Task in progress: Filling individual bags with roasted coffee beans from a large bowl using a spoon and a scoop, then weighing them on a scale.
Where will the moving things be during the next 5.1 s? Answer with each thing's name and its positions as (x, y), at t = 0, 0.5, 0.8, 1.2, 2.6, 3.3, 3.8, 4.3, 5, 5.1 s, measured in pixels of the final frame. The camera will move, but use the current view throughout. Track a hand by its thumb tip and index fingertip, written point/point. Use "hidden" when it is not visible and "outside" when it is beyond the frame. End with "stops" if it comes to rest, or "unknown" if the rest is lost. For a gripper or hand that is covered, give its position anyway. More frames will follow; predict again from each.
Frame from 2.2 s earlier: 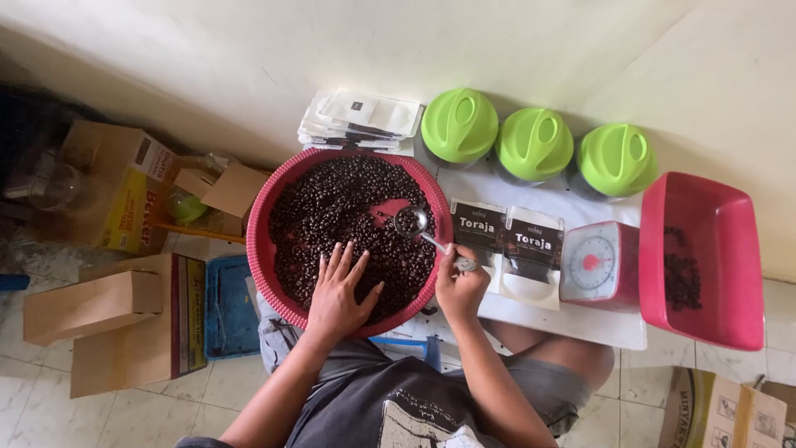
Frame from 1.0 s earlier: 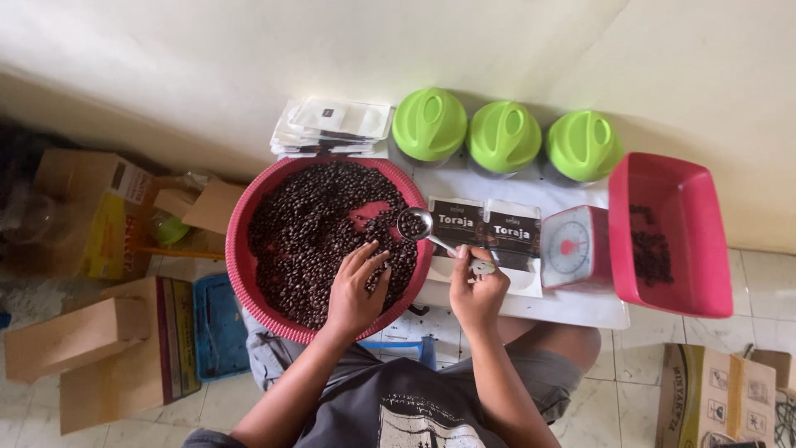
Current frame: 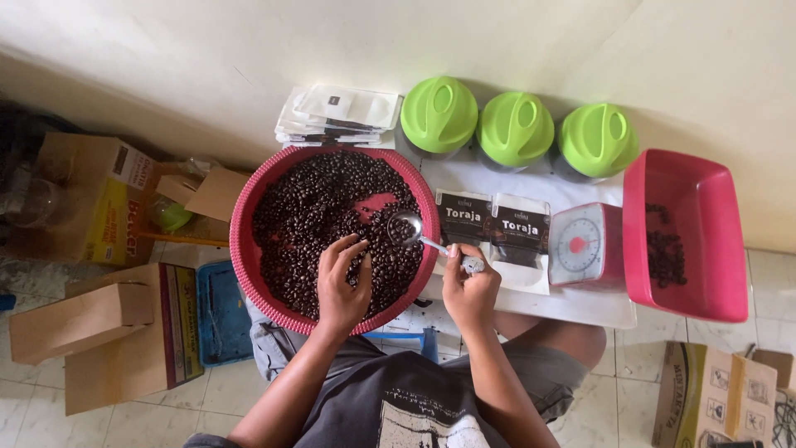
metal spoon with patterned handle: (430, 243) (429, 243) (438, 245) (470, 247) (643, 262) (433, 222) (368, 230) (359, 237) (372, 230) (376, 228)
left hand: (367, 259)/(367, 243) (368, 260)/(369, 244) (373, 260)/(374, 244) (397, 262)/(401, 249) (418, 264)/(420, 253) (328, 244)/(315, 231) (297, 257)/(283, 235) (326, 265)/(303, 230) stops
right hand: (455, 252)/(449, 253) (453, 252)/(448, 252) (462, 251)/(457, 252) (499, 256)/(492, 256) (666, 310)/(657, 300) (449, 232)/(437, 225) (374, 247)/(372, 240) (368, 251)/(364, 248) (383, 245)/(383, 245) (387, 242)/(386, 241)

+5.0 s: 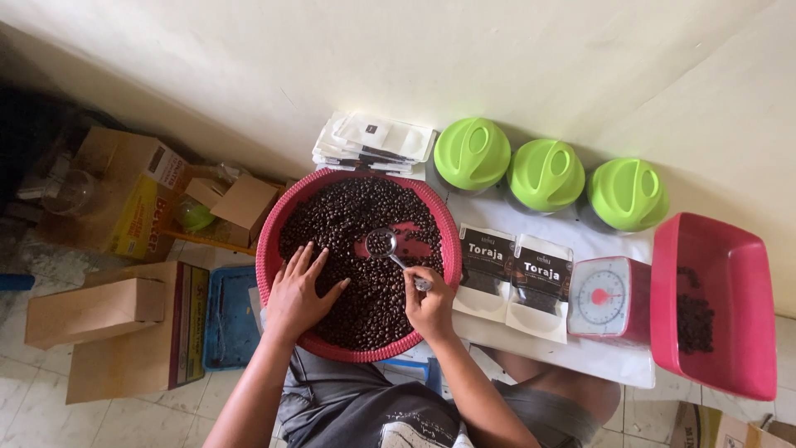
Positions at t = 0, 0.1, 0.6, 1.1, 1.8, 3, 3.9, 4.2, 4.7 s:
metal spoon with patterned handle: (397, 259) (401, 257) (403, 257) (408, 255) (412, 252) stops
right hand: (406, 275)/(406, 274) (411, 272)/(409, 271) (415, 271)/(413, 270) (419, 271)/(417, 270) (428, 267)/(423, 267) stops

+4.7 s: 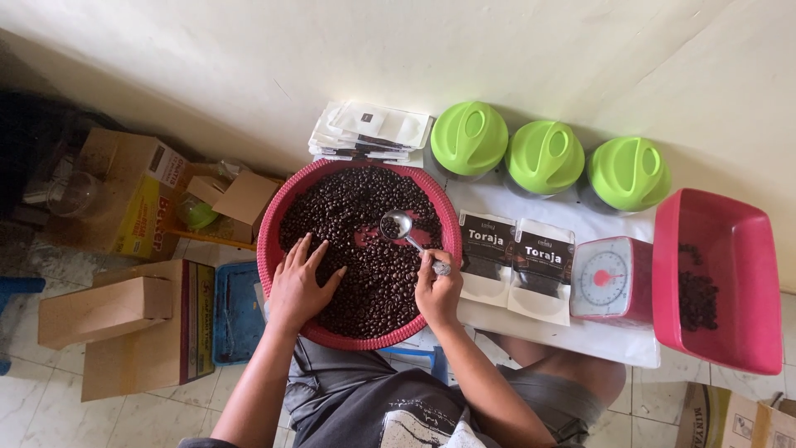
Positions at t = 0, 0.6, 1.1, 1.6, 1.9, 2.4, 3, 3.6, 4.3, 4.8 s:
metal spoon with patterned handle: (414, 243) (411, 245) (410, 246) (411, 246) (436, 253) (579, 286) (779, 329) (604, 296) (411, 257) (399, 246)
left hand: (345, 273)/(326, 244) (343, 274)/(325, 244) (343, 274)/(325, 245) (343, 274)/(325, 246) (343, 265)/(328, 245) (432, 287)/(429, 264) (442, 277)/(440, 254) (395, 266)/(389, 246) (361, 284)/(341, 255) (359, 285)/(341, 259)
right hand: (428, 255)/(426, 255) (423, 255)/(421, 257) (421, 257)/(419, 258) (425, 254)/(423, 257) (450, 266)/(446, 267) (606, 313)/(593, 309) (787, 363)/(779, 349) (627, 331)/(615, 332) (419, 269)/(420, 267) (418, 249)/(416, 251)

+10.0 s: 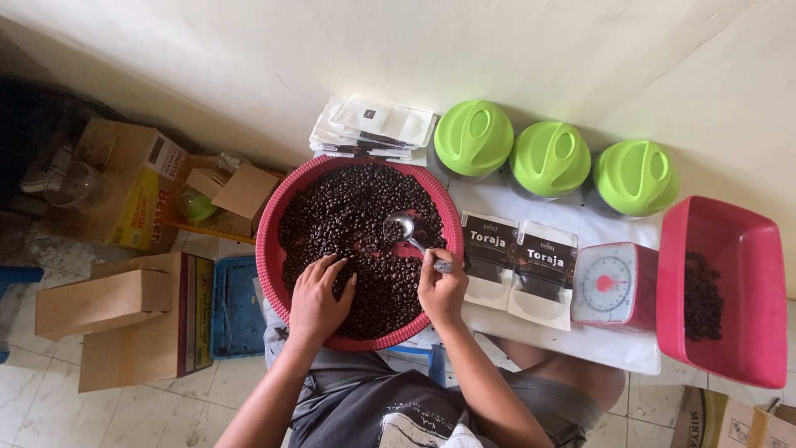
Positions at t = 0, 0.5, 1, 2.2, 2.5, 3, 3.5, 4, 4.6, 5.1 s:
metal spoon with patterned handle: (417, 243) (404, 246) (416, 241) (419, 236) (418, 238) (415, 241) (417, 243) (414, 246) (420, 245) (525, 285)
left hand: (356, 277)/(345, 261) (355, 278)/(345, 262) (355, 276)/(345, 261) (356, 277)/(346, 263) (356, 276)/(346, 263) (356, 277)/(346, 264) (356, 279)/(347, 266) (355, 280)/(346, 267) (356, 281)/(347, 267) (412, 293)/(410, 277)
right hand: (429, 256)/(429, 255) (416, 257)/(415, 258) (429, 255)/(428, 254) (433, 255)/(432, 252) (431, 255)/(430, 252) (426, 256)/(426, 255) (429, 256)/(429, 257) (428, 257)/(427, 260) (436, 256)/(434, 259) (546, 304)/(538, 299)

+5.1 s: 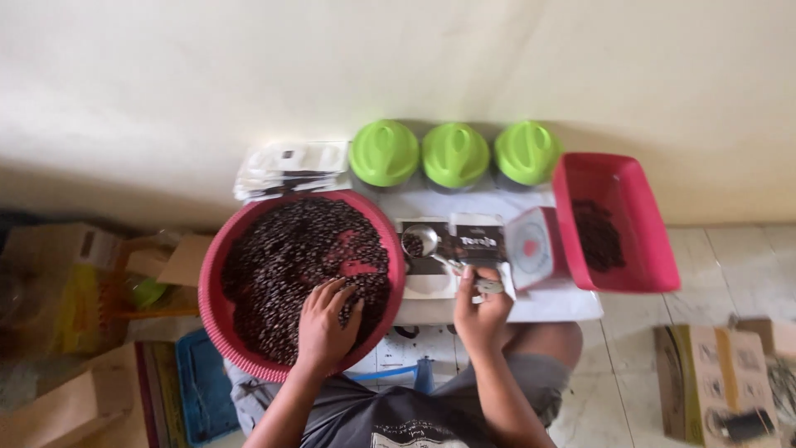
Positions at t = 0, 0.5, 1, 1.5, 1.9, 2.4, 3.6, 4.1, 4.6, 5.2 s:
metal spoon with patterned handle: (449, 263) (631, 279) (672, 271) (527, 262) (394, 256) (334, 265) (342, 268) (352, 263) (358, 255) (358, 269)
left hand: (358, 302)/(353, 288) (423, 309)/(418, 279) (411, 321)/(405, 290) (399, 321)/(388, 284) (336, 314)/(315, 288) (318, 309)/(285, 292) stops
right hand: (470, 273)/(464, 272) (667, 306)/(655, 303) (681, 302)/(676, 294) (548, 294)/(543, 287) (408, 268)/(399, 263) (344, 280)/(342, 273) (350, 282)/(349, 277) (365, 274)/(363, 271) (369, 273)/(368, 271) (368, 278)/(370, 277)

